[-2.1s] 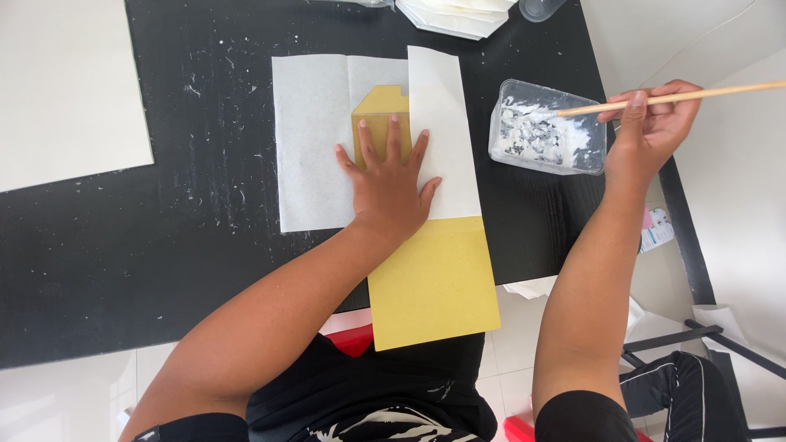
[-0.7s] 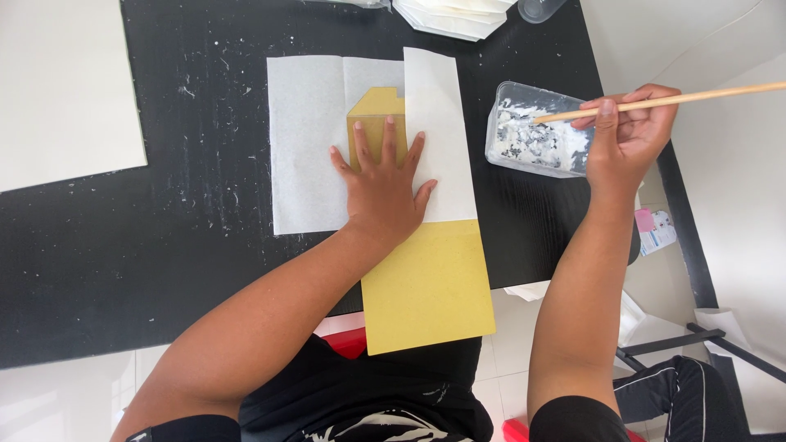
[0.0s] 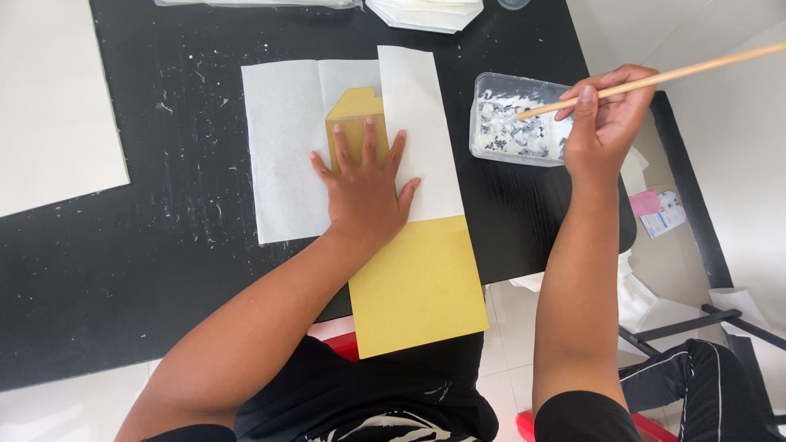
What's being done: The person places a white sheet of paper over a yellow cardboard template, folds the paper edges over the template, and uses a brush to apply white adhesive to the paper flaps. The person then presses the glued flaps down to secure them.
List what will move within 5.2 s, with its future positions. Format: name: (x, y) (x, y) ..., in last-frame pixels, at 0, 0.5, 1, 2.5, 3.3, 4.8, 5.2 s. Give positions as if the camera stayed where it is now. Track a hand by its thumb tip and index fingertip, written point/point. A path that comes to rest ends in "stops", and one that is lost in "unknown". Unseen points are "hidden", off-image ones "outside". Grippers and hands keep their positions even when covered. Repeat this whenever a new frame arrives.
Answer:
wooden-handled glue brush: (639, 83) (621, 87) (633, 84) (652, 94) (556, 52) (315, 12) (308, 17)
left hand: (416, 180)/(401, 131) (416, 181)/(401, 131) (416, 181)/(401, 132) (414, 181)/(398, 132) (419, 176)/(392, 131) (411, 174)/(374, 118) (411, 174)/(374, 118)
right hand: (585, 82)/(602, 83) (577, 88)/(596, 85) (579, 86)/(595, 83) (652, 77)/(657, 82) (612, 44)/(594, 36) (293, 18)/(295, 5) (290, 19)/(293, 6)

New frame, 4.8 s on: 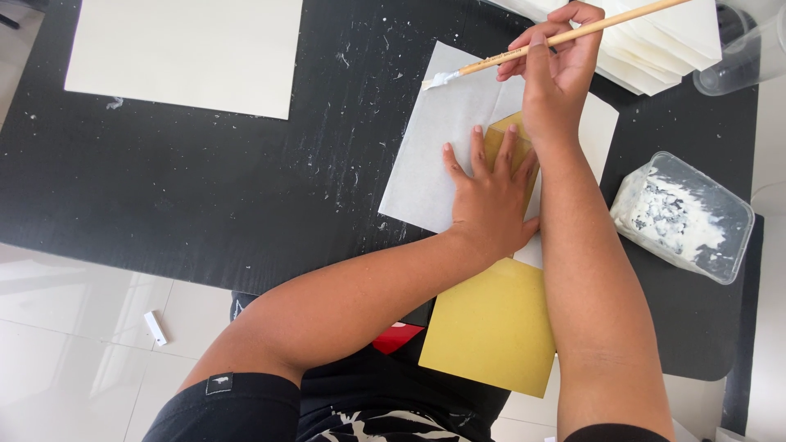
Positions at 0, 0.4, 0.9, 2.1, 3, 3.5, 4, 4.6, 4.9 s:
wooden-handled glue brush: (565, 37) (558, 40) (560, 37) (593, 28) (597, 29) (574, 28) (581, 18) (779, 89) outside
right hand: (537, 33)/(549, 23) (536, 34)/(550, 24) (531, 31)/(544, 22) (538, 22)/(549, 16) (545, 24)/(556, 21) (537, 26)/(550, 18) (532, 16)/(541, 13) outside outside

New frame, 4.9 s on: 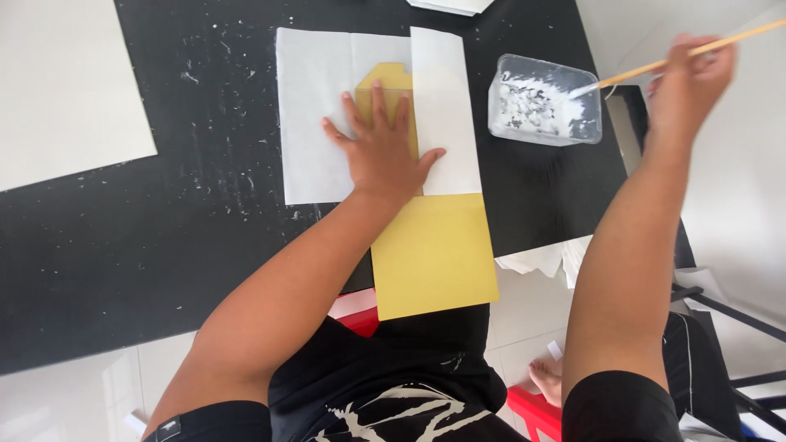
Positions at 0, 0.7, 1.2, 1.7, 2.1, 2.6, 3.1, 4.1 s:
wooden-handled glue brush: (678, 59) (620, 61) stops
white paper sheet with folded flaps: (376, 115) (376, 115) (376, 115) (376, 115) (376, 115) (376, 115) (390, 116) (410, 112)
left hand: (442, 148)/(403, 94) (440, 148)/(403, 95) (432, 146)/(404, 95) (361, 54)/(327, 29) (336, 34)/(326, 31) (323, 101)/(266, 34) (371, 192)/(298, 134) (410, 185)/(405, 134)
right hand: (684, 36)/(693, 43) (498, 58)/(477, 37) (431, 92)/(419, 55) (432, 93)/(421, 56) (432, 92)/(421, 56) (434, 92)/(422, 56) (438, 93)/(422, 55) (451, 87)/(435, 45)

